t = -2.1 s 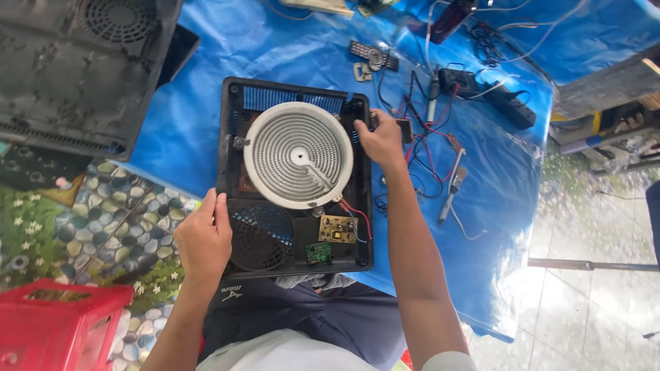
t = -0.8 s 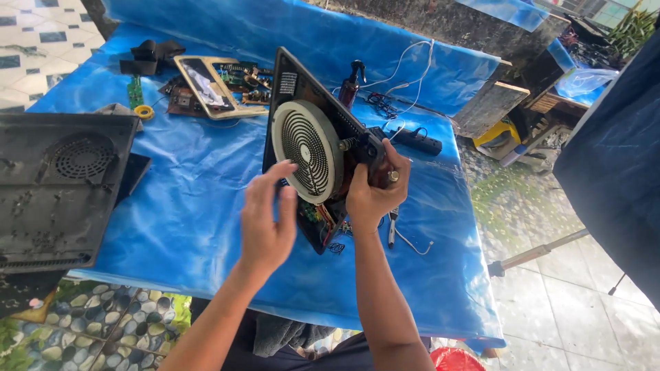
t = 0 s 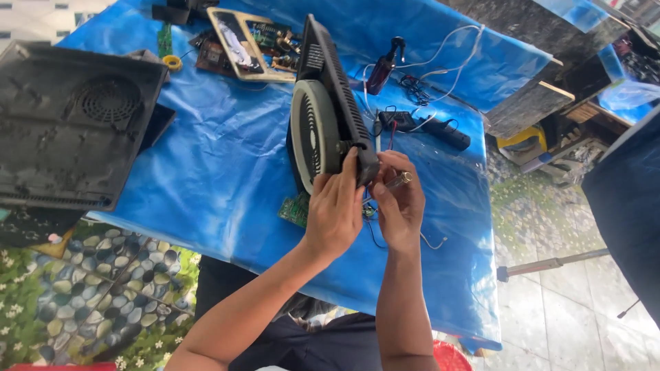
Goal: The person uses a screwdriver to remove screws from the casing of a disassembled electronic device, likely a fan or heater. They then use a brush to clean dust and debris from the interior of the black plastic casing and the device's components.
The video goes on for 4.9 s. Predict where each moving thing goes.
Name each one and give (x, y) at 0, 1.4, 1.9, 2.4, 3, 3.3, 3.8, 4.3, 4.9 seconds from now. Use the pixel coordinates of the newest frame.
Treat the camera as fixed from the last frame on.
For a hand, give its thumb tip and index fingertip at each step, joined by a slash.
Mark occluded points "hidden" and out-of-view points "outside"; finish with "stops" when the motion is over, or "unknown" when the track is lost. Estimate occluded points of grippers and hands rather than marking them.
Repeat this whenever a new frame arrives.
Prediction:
black cooker casing with round heating element: (328, 129) (303, 116) (303, 115) (299, 115) (301, 113) (306, 112) (303, 111) (299, 112) (288, 111)
clear-handled screwdriver: (397, 180) (378, 172) (381, 166) (380, 165) (388, 163) (380, 161) (372, 165) (367, 166) (356, 162)
left hand: (359, 185)/(353, 149) (312, 196)/(298, 169) (313, 195)/(299, 169) (312, 195)/(300, 167) (312, 195)/(301, 166) (318, 194)/(307, 164) (314, 194)/(303, 165) (310, 194)/(298, 165) (295, 185)/(282, 158)
right hand: (381, 181)/(380, 155) (415, 159)/(410, 159) (413, 150)/(410, 154) (412, 150)/(409, 155) (421, 144)/(416, 149) (402, 146)/(398, 149) (379, 160)/(374, 162) (369, 167)/(368, 164) (353, 164)/(352, 163)

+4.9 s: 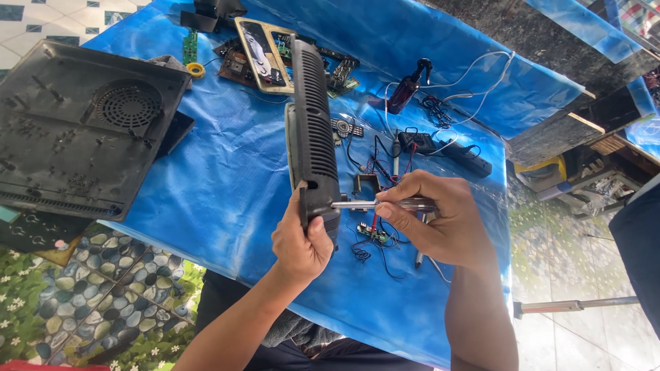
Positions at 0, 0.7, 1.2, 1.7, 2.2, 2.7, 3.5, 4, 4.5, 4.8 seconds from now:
black cooker casing with round heating element: (312, 139) (342, 136) (345, 136) (357, 138) (353, 138) (352, 140) (341, 140) stops
clear-handled screwdriver: (384, 205) (401, 205) (399, 203) (421, 206) (404, 206) (403, 208) (395, 205) (409, 206) stops
left hand: (313, 219)/(302, 188) (348, 218)/(338, 181) (353, 222)/(338, 190) (370, 220)/(357, 188) (362, 222)/(349, 189) (369, 222)/(356, 191) (362, 219)/(346, 186) (373, 221)/(360, 190) (358, 226)/(361, 229) (359, 207)/(357, 208)
right hand: (380, 207)/(379, 206) (412, 209)/(401, 213) (407, 218)/(396, 195) (422, 216)/(418, 198) (416, 218)/(403, 197) (411, 216)/(423, 237) (403, 211)/(397, 193) (419, 224)/(408, 191) (425, 220)/(410, 192) (426, 221)/(411, 192)

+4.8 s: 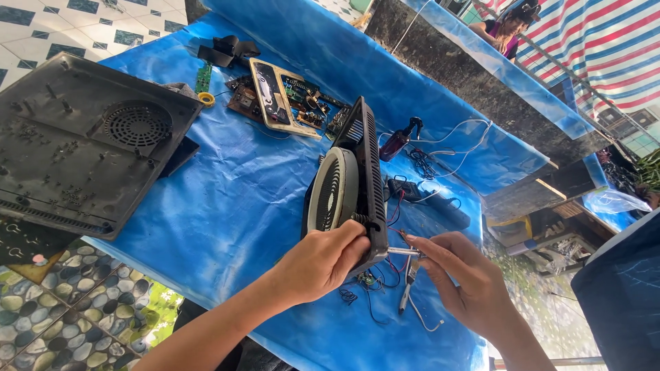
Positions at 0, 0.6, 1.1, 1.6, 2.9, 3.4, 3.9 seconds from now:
black cooker casing with round heating element: (356, 188) (361, 190) (356, 188) (350, 185) (343, 184) stops
left hand: (365, 248)/(361, 248) (371, 254)/(375, 234) (363, 259)/(357, 255) (359, 262)/(355, 257) (352, 247)/(346, 255) (351, 251)/(345, 243) (352, 268)/(340, 244)
right hand: (425, 266)/(414, 239) (428, 268)/(418, 241) (425, 263)/(422, 243) (423, 263)/(415, 240) (419, 249)/(412, 252) (412, 256)/(412, 250) (409, 258)/(412, 250)

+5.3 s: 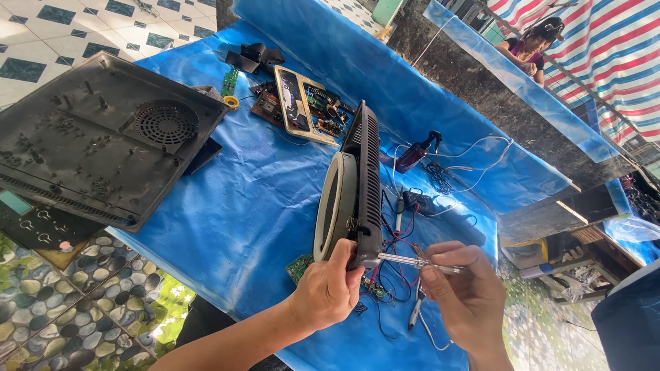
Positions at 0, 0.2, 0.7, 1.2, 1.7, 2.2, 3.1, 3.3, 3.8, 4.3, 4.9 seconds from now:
left hand: (363, 270)/(347, 246) (364, 268)/(349, 246) (363, 270)/(355, 248) (366, 269)/(357, 256) (382, 270)/(370, 256) stops
right hand: (427, 272)/(436, 263) (428, 272)/(435, 265) (426, 276)/(435, 272) (427, 274)/(435, 269) (442, 273)/(443, 266) (446, 275)/(446, 259) (440, 273)/(445, 259) (436, 274)/(444, 268) (441, 275)/(451, 274) (443, 273)/(455, 273) (446, 269)/(446, 267)

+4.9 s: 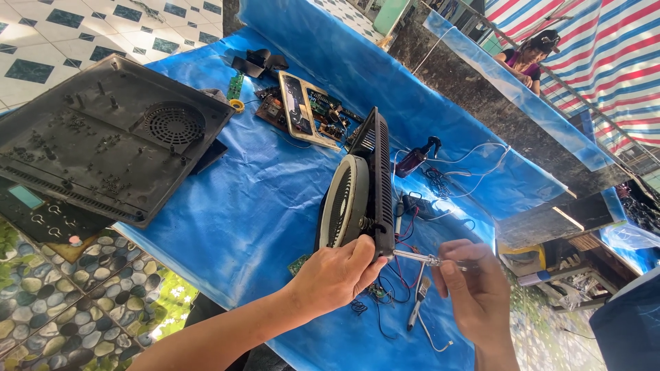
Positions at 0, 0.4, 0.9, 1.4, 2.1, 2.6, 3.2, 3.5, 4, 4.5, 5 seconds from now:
black cooker casing with round heating element: (365, 191) (366, 190) (366, 190) (366, 190) (368, 193) (367, 191) (404, 240) (376, 270) (368, 270) (386, 267) (386, 267)
clear-handled screwdriver: (433, 261) (435, 260) (435, 259) (438, 261) (436, 268) (450, 266) (458, 347) (461, 370) outside outside outside
left hand: (385, 265)/(372, 251) (385, 265)/(373, 252) (384, 266)/(372, 251) (385, 266)/(373, 251) (391, 272)/(376, 255) (387, 270)/(372, 257) (466, 297)/(466, 296) (437, 359)/(441, 363) (427, 358)/(418, 360) (391, 298)/(387, 301) (281, 278)/(271, 296)
right hand: (447, 264)/(447, 262) (446, 266)/(453, 264) (447, 271)/(464, 269) (448, 264)/(454, 259) (445, 269)/(457, 255) (460, 270)/(475, 262) (475, 344)/(480, 352) outside outside outside (443, 366)/(439, 365)

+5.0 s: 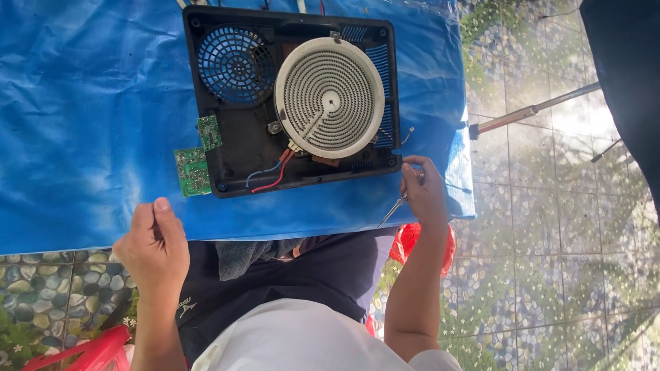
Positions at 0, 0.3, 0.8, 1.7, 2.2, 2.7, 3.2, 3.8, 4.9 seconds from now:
black cooker casing with round heating element: (294, 101) (294, 101) (294, 102) (290, 102) (296, 93) (272, 102) (271, 102) (271, 104) (228, 89)
clear-handled screwdriver: (402, 200) (396, 195) (413, 199) (407, 194) (430, 181) (397, 194) (415, 181) (403, 173) (344, 213)
left hand: (162, 203)/(171, 226) (202, 194)/(205, 201) (209, 182)/(209, 185) (214, 183)/(209, 188) (199, 173)/(213, 192) (176, 174)/(186, 191) (177, 171)/(184, 194) (178, 174)/(183, 185) (88, 170)/(90, 184)
right hand: (406, 165)/(402, 164) (391, 153)/(385, 164) (408, 152)/(398, 163) (392, 150)/(407, 153) (417, 127)/(415, 144) (387, 150)/(379, 165) (425, 161)/(421, 169) (412, 155)/(412, 158) (345, 168)/(346, 191)

